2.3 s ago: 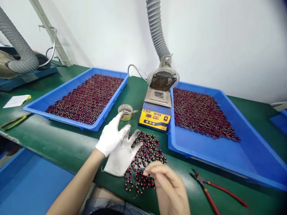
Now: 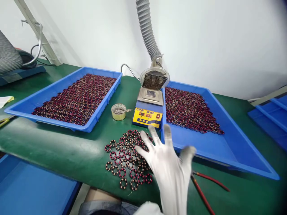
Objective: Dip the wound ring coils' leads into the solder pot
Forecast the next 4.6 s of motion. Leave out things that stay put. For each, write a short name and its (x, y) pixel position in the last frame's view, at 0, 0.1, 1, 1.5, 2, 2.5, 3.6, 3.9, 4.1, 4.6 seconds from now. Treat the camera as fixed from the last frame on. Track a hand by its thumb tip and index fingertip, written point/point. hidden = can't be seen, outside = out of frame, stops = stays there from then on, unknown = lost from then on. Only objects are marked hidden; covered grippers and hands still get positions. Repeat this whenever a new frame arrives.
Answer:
wound ring coil: hidden hidden (108, 139) (166, 90) (157, 94) (157, 96) (157, 94) (154, 95) (150, 97) (153, 97)
right hand: (192, 141)/(170, 129) (174, 133)/(171, 141) (246, 79)/(222, 97) (192, 79)/(178, 79) (164, 92)/(163, 89) (166, 91)/(160, 87) (150, 100)/(153, 90) (159, 92)/(155, 89) (153, 95)/(150, 94) (160, 92)/(153, 89)

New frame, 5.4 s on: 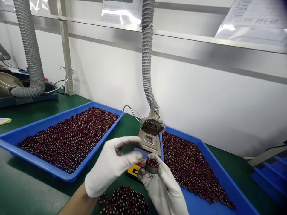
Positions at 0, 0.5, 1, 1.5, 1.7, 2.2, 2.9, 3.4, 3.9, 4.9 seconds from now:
wound ring coil: (152, 166) (153, 167) (150, 164) (150, 165) (151, 165) (145, 166) (149, 166) (158, 138) (151, 134) (153, 130)
left hand: (143, 155)/(144, 143) (139, 154)/(144, 146) (153, 158)/(153, 146) (151, 156)/(148, 149) (145, 152)/(142, 142) (149, 157)/(147, 147) (132, 136)/(129, 131) (112, 181)/(116, 179) (113, 180)/(117, 181) (113, 181)/(117, 182)
right hand: (159, 164)/(152, 160) (160, 166)/(152, 157) (147, 171)/(154, 170) (148, 169)/(157, 170) (147, 169)/(156, 170) (143, 170)/(150, 169) (145, 169)/(157, 168) (158, 134)/(157, 132) (147, 132)/(149, 133) (148, 127)/(151, 129)

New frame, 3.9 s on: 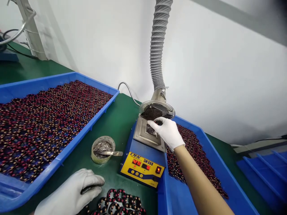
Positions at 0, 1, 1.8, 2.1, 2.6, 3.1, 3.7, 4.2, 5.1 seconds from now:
wound ring coil: (155, 124) (158, 118) (199, 182) (172, 141) (158, 128) (159, 127) (161, 127) (185, 135) (229, 206)
left hand: (99, 188)/(105, 186) (99, 189)/(105, 187) (98, 188)/(104, 182) (98, 188)/(104, 183) (99, 187)/(104, 186) (99, 188)/(105, 186) (98, 188)/(104, 186) (100, 184)/(104, 180) (97, 185)/(100, 177)
right hand: (150, 121)/(152, 123) (152, 115)/(155, 117) (211, 197)/(207, 178) (172, 143)/(163, 135) (160, 129)/(152, 128) (162, 128)/(153, 126) (162, 127)/(157, 124) (185, 131)/(178, 127) (231, 197)/(231, 192)

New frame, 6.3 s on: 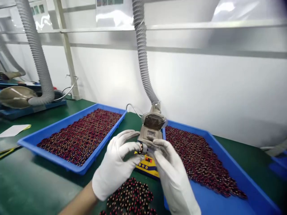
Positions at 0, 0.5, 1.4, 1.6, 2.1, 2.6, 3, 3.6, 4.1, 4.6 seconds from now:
wound ring coil: (139, 148) (157, 153) (152, 158) (150, 154) (147, 151) (145, 154) stops
left hand: (138, 154)/(141, 149) (149, 158)/(154, 141) (150, 158)/(154, 154) (148, 155)/(154, 148) (140, 147)/(140, 140) (144, 151)/(146, 144) (145, 151)/(146, 145) (151, 161)/(153, 149) (140, 151)/(140, 145) (140, 151)/(144, 150)
right hand: (157, 150)/(155, 142) (156, 152)/(159, 148) (165, 151)/(159, 150) (152, 154)/(150, 147) (151, 152)/(146, 145) (145, 150)/(146, 143) (146, 150)/(147, 143) (150, 149)/(149, 143) (149, 152)/(146, 144) (148, 152)/(147, 145)

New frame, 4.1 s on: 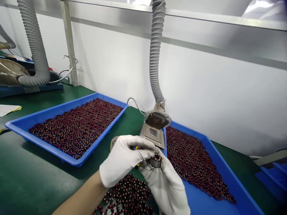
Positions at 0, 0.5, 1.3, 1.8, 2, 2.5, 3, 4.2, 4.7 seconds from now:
wound ring coil: (155, 160) (156, 160) (155, 157) (154, 157) (151, 157) (161, 138) (157, 126) (162, 121) (173, 142)
left hand: (153, 156)/(155, 150) (152, 155)/(160, 156) (151, 140)/(149, 139) (151, 145)/(149, 136) (152, 143)/(150, 137) (117, 170)/(120, 165) (112, 166)/(114, 164) (111, 166)/(114, 164) (112, 161)/(113, 159)
right hand: (162, 158)/(159, 148) (162, 159)/(158, 149) (150, 163)/(159, 163) (149, 163)/(159, 163) (147, 161)/(157, 162) (158, 140)/(160, 134) (151, 124)/(154, 127) (159, 118)/(161, 122) (174, 146)/(177, 140)

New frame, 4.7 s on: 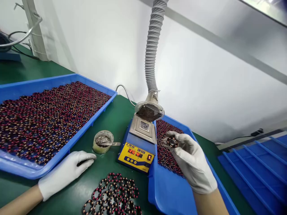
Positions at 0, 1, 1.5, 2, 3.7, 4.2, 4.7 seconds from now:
wound ring coil: (172, 142) (152, 126) (150, 125) (148, 125) (218, 197) hidden hidden
wound ring coil: hidden hidden hidden hidden hidden outside (125, 180)
right hand: (173, 147)/(177, 139) (153, 128)/(147, 126) (152, 126)/(146, 125) (151, 125)/(145, 125) (232, 191)/(231, 183) unknown

